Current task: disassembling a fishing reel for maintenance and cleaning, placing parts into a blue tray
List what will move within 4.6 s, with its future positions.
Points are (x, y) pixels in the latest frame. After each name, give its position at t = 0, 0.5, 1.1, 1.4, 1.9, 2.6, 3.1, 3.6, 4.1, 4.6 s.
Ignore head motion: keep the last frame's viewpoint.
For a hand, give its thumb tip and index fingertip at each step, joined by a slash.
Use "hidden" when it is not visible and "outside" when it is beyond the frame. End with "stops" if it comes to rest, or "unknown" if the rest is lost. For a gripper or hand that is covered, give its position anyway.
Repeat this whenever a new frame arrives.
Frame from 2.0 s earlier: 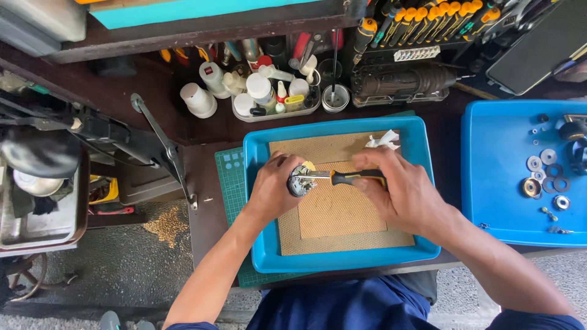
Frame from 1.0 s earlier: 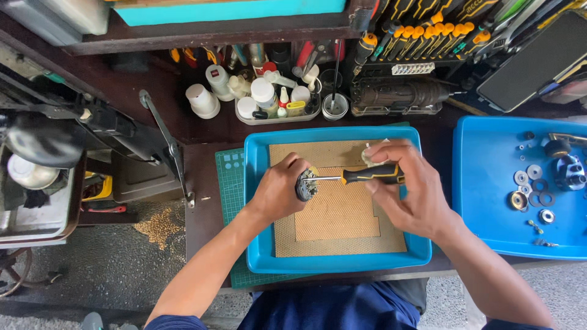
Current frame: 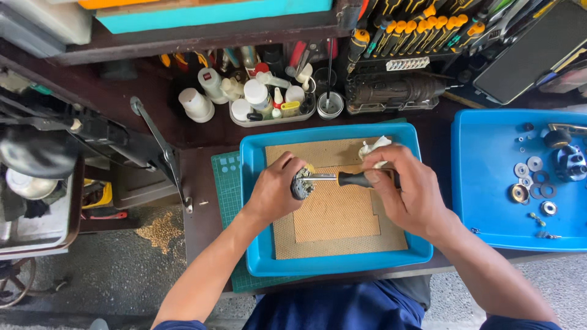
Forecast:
right hand: (370, 171)/(368, 159) (365, 181)/(370, 162) (367, 184)/(369, 166) (370, 189)/(368, 164) (366, 181)/(368, 165) (363, 177)/(368, 158) (363, 183)/(365, 167) (362, 182)/(361, 164) (358, 186)/(355, 173) (361, 192)/(358, 183)

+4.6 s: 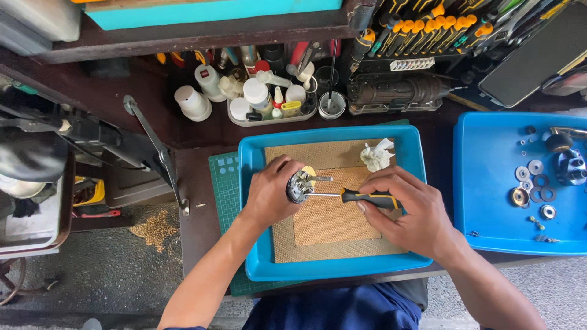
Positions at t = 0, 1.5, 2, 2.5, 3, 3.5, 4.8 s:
right hand: (364, 200)/(361, 191) (359, 197)/(356, 193) (358, 198)/(356, 180) (361, 203)/(353, 188) (365, 191)/(361, 177) (362, 204)/(364, 183) (369, 193)/(374, 182)

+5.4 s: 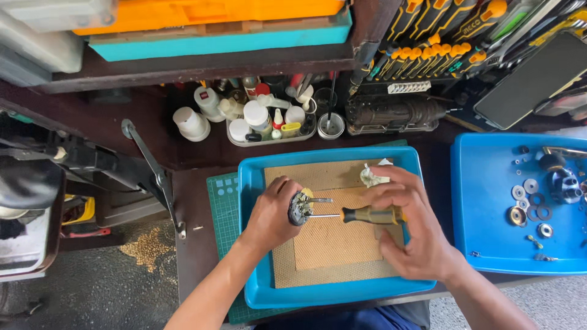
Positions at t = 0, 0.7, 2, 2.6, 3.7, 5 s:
right hand: (387, 224)/(379, 209) (376, 216)/(373, 200) (362, 212)/(369, 210) (365, 215)/(365, 212) (377, 220)/(369, 202) (371, 222)/(368, 206)

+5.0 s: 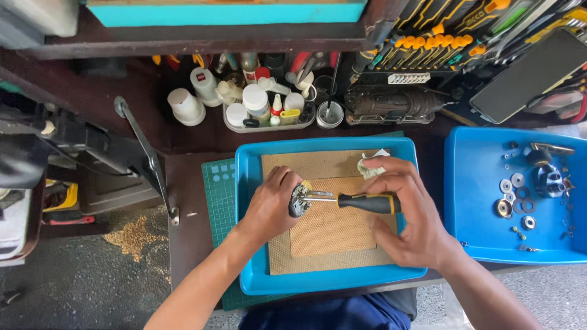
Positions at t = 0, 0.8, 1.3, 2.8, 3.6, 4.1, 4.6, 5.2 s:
black and yellow screwdriver: (353, 201) (352, 200) (352, 197) (354, 200) (388, 200) (371, 201) (370, 195) (375, 211)
fishing reel body: (299, 200) (298, 200) (298, 200) (297, 201) (301, 196) (299, 194) (317, 197) (323, 225)
crumpled white tissue: (371, 164) (371, 164) (371, 164) (371, 164) (371, 164) (371, 164) (366, 186) (344, 164)
left hand: (288, 200)/(299, 185) (289, 202)/(300, 187) (289, 199)/(301, 185) (289, 204)/(299, 188) (309, 205)/(301, 181) (312, 204)/(302, 176) (329, 216)/(328, 168) (331, 169)/(334, 160)
right hand: (371, 208)/(369, 192) (372, 205)/(371, 195) (367, 203)/(370, 190) (370, 204)/(371, 194) (390, 209)/(399, 203) (375, 216)/(373, 163) (373, 207)/(367, 187) (370, 216)/(370, 198)

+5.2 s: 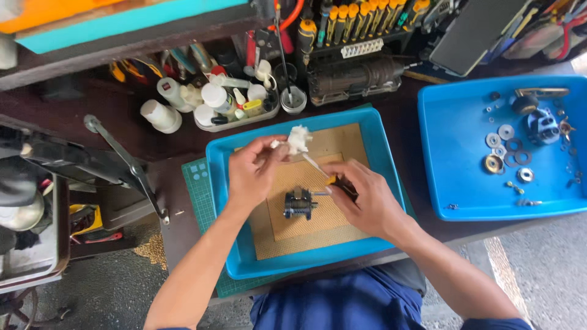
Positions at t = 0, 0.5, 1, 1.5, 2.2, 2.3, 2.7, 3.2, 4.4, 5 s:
black and yellow screwdriver: (334, 181) (322, 190) (350, 167) (523, 21) outside outside outside hidden outside hidden
crumpled white tissue: (297, 140) (289, 160) (303, 150) (294, 150) (283, 149) (281, 149) (283, 148) (297, 136) (338, 130) (360, 143)
left hand: (289, 148)/(289, 138) (285, 159)/(292, 159) (295, 150)/(301, 145) (318, 145)/(319, 146) (303, 150)/(296, 152) (302, 151)/(296, 152) (284, 160)/(292, 141) (292, 143)/(297, 139) (325, 145)/(326, 137) (315, 227)/(313, 192)
right hand: (331, 186)/(327, 168) (321, 188)/(312, 182) (349, 169)/(341, 155) (477, 45)/(475, 27) outside outside outside outside (335, 146)/(331, 147) (348, 152)/(347, 153)

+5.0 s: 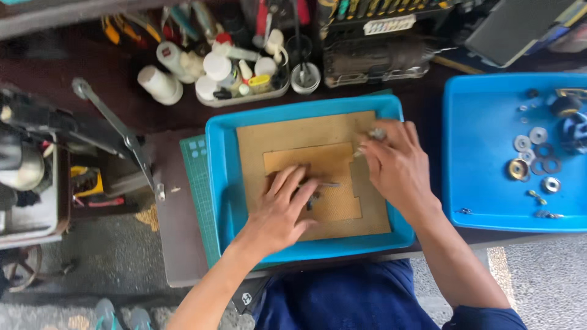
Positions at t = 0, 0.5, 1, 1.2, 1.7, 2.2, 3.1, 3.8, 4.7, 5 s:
fishing reel body: (307, 192) (273, 185) (275, 180) (280, 183) (281, 184) (283, 187) (282, 185) (276, 184) stops
crumpled white tissue: (374, 137) (361, 138) stops
small metal reel part: hidden hidden hidden hidden hidden hidden (296, 184) (311, 184) (294, 187) (294, 187)
left hand: (315, 221)/(316, 184) (284, 192)/(271, 154) (285, 187)/(270, 162) (289, 188)/(273, 164) (285, 190)/(277, 169) (278, 192)/(283, 173) (281, 190)/(279, 170) (275, 191)/(280, 165) (271, 187)/(280, 160) (271, 187)/(281, 161)
right hand: (359, 145)/(358, 146) (317, 181)/(307, 167) (295, 185)/(292, 178) (293, 192)/(291, 183) (286, 191)/(284, 192) (287, 197)/(294, 193) (301, 188)/(304, 188) (312, 175)/(321, 178) (281, 168)/(286, 170) (281, 165)/(285, 168)

